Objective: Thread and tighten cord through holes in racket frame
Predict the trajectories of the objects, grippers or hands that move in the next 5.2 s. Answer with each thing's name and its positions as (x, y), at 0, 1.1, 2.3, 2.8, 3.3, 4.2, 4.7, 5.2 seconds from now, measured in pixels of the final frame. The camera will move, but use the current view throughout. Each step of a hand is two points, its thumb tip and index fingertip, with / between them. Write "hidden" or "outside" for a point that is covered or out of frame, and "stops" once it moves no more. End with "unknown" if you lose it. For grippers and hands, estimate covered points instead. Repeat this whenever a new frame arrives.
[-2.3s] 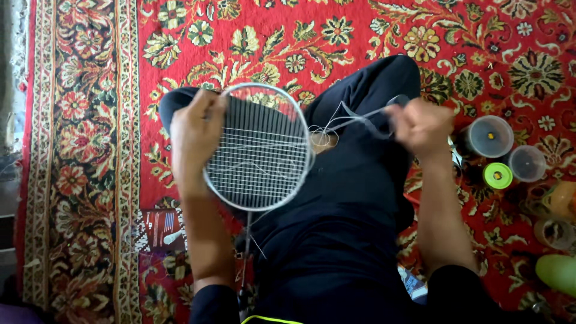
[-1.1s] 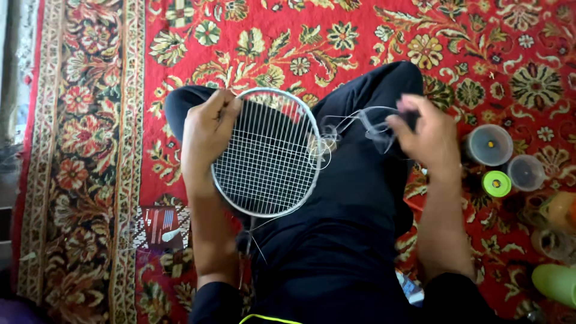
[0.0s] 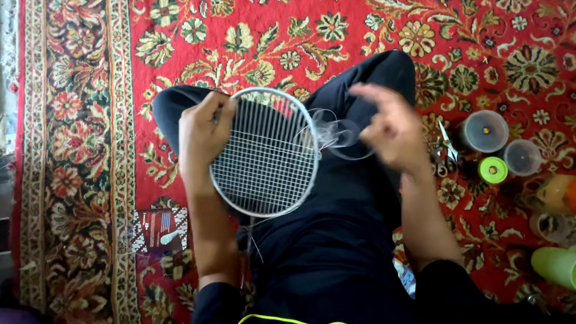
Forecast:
white badminton racket: (264, 154) (267, 154) (269, 157) (269, 157) (269, 157) (284, 160) stops
white racket string: (331, 133) (339, 126) (324, 130) (318, 132) (318, 133) (325, 141) stops
left hand: (234, 102)/(230, 113) (246, 114)/(234, 123) (353, 161)/(356, 162) (346, 170)/(346, 174) (321, 154)/(322, 155) (263, 110)/(258, 115) stops
right hand: (356, 127)/(360, 85) (375, 123)/(399, 140) (385, 140)/(343, 117) (368, 145)/(331, 133) (332, 159)/(334, 161) (333, 152)/(335, 154) (330, 154)/(330, 154) (328, 153)/(329, 149)

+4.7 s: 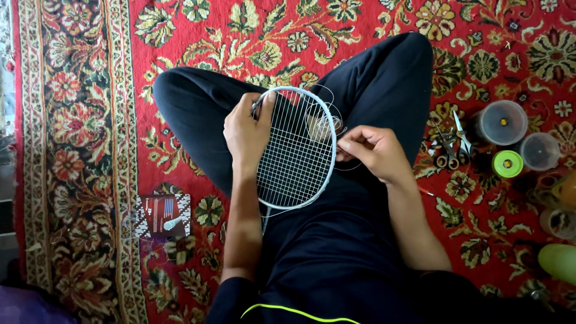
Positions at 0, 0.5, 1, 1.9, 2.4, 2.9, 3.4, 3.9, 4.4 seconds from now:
white badminton racket: (293, 149) (295, 148) (298, 149) (299, 154) (307, 155) (309, 160) (316, 161) (314, 160) (320, 163)
white racket string: (335, 131) (335, 128) (338, 131) (337, 127) (338, 126) (337, 131) (342, 125) (348, 124) (349, 125)
left hand: (272, 96)/(265, 102) (273, 94)/(265, 100) (277, 97)/(268, 101) (289, 124)/(283, 99) (301, 131)/(291, 101) (296, 125)/(290, 105) (307, 137)/(300, 115) (299, 133)/(293, 112) (314, 157)/(293, 112)
right hand: (340, 145)/(340, 145) (338, 143)/(339, 139) (340, 146)/(343, 143) (345, 148)/(351, 132) (353, 140)/(359, 131) (355, 163)/(357, 144) (355, 147)/(358, 134) (357, 159)/(358, 137) (359, 156)/(357, 114)

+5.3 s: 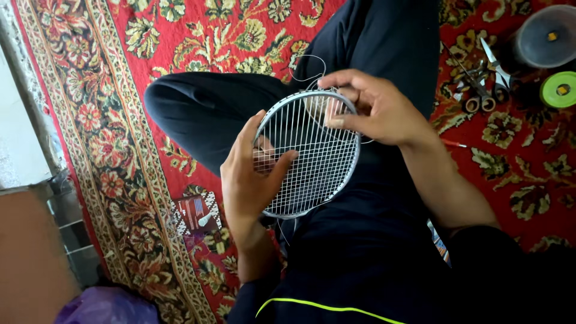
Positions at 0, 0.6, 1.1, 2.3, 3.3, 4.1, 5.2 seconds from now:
white racket string: (322, 101) (317, 98) (316, 95) (308, 120) (303, 122) (301, 124) (298, 133)
left hand: (296, 153)/(260, 116) (294, 153)/(261, 116) (297, 154)/(262, 115) (281, 128)/(285, 107) (277, 123)/(276, 118) (265, 135)/(262, 125) (261, 143)/(263, 133)
right hand: (328, 123)/(319, 76) (318, 120)/(308, 69) (317, 121)/(307, 73) (296, 117)/(281, 74) (285, 118)/(254, 78) (275, 120)/(236, 82) (272, 130)/(233, 98)

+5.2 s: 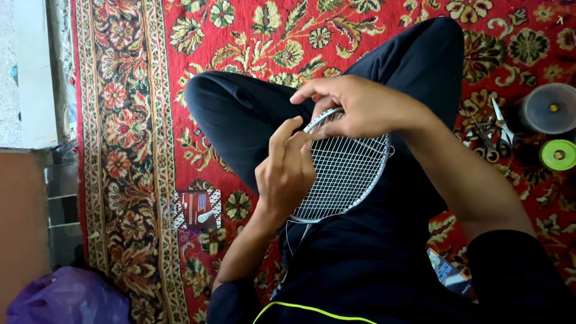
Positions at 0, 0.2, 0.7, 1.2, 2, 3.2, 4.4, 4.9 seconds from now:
white racket string: (340, 140) (340, 145) (340, 119) (312, 149) (305, 154) (304, 156) (303, 155) (301, 159)
left hand: (306, 142)/(308, 135) (299, 153)/(305, 137) (285, 148)/(284, 130) (290, 159)/(296, 137) (294, 167)/(302, 144) (294, 167)/(288, 127) (289, 166)/(298, 139) (293, 169)/(300, 142)
right hand: (316, 134)/(288, 99) (314, 138)/(291, 103) (305, 161)/(301, 164) (313, 142)/(312, 137) (303, 146)/(306, 147) (306, 153)/(300, 153) (303, 150)/(304, 151) (299, 152)/(302, 151)

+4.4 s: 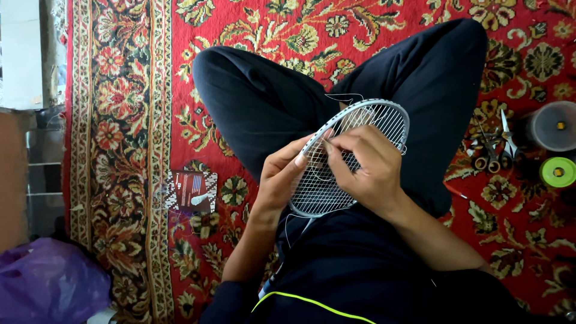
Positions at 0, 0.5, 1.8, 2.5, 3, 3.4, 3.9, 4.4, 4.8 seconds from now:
white badminton racket: (348, 158) (348, 161) (347, 162) (298, 144) (281, 140) (291, 140) (310, 143) (307, 140) (292, 137)
white racket string: (324, 148) (322, 152) (327, 156) (382, 149) (396, 102) (408, 95) (378, 128) (373, 111) (429, 112)
left hand: (305, 158)/(317, 130) (310, 161)/(320, 133) (314, 169)/(327, 140) (283, 77)/(272, 94) (250, 75)/(239, 89) (261, 76)/(253, 81) (295, 76)/(280, 84) (293, 73)/(278, 83) (270, 72)/(258, 84)
right hand: (326, 143)/(327, 144) (322, 144)/(326, 143) (330, 144)/(335, 144) (433, 168)/(455, 143) (443, 95)/(467, 55) (459, 77)/(456, 78) (377, 135)/(372, 135) (383, 134)/(404, 141) (467, 68)/(460, 68)

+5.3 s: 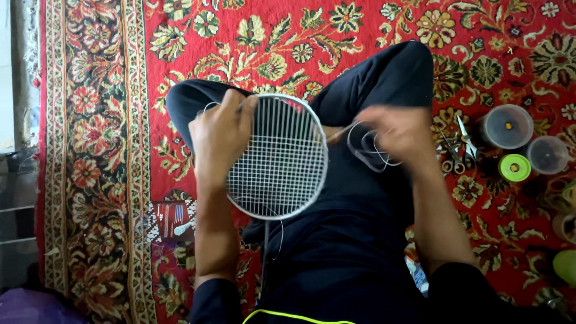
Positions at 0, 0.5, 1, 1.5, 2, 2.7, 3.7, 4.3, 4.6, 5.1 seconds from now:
white badminton racket: (275, 157) (285, 158) (302, 155) (311, 152) (313, 149) (305, 158) (313, 165) (313, 160) (306, 155) (304, 153)
white racket string: (369, 144) (352, 127) (245, 124) (245, 122) (261, 115) (266, 123) (257, 154) (250, 176) (288, 169) (263, 155)
left hand: (254, 100)/(241, 108) (264, 107)/(260, 119) (224, 105)/(226, 112) (170, 99)/(148, 83) (240, 115)/(246, 107) (247, 124)/(260, 139) (186, 167)/(206, 175) (297, 181)/(289, 159) (315, 214)/(308, 221) (281, 170)/(292, 145)
right hand: (374, 125)/(357, 118) (330, 143)/(328, 130) (343, 144)/(352, 155) (352, 142)/(364, 156) (353, 141)/(364, 153) (354, 128)/(371, 93) (413, 113)/(404, 123) (352, 168)/(340, 172) (349, 163)/(338, 141) (314, 209)/(307, 212)

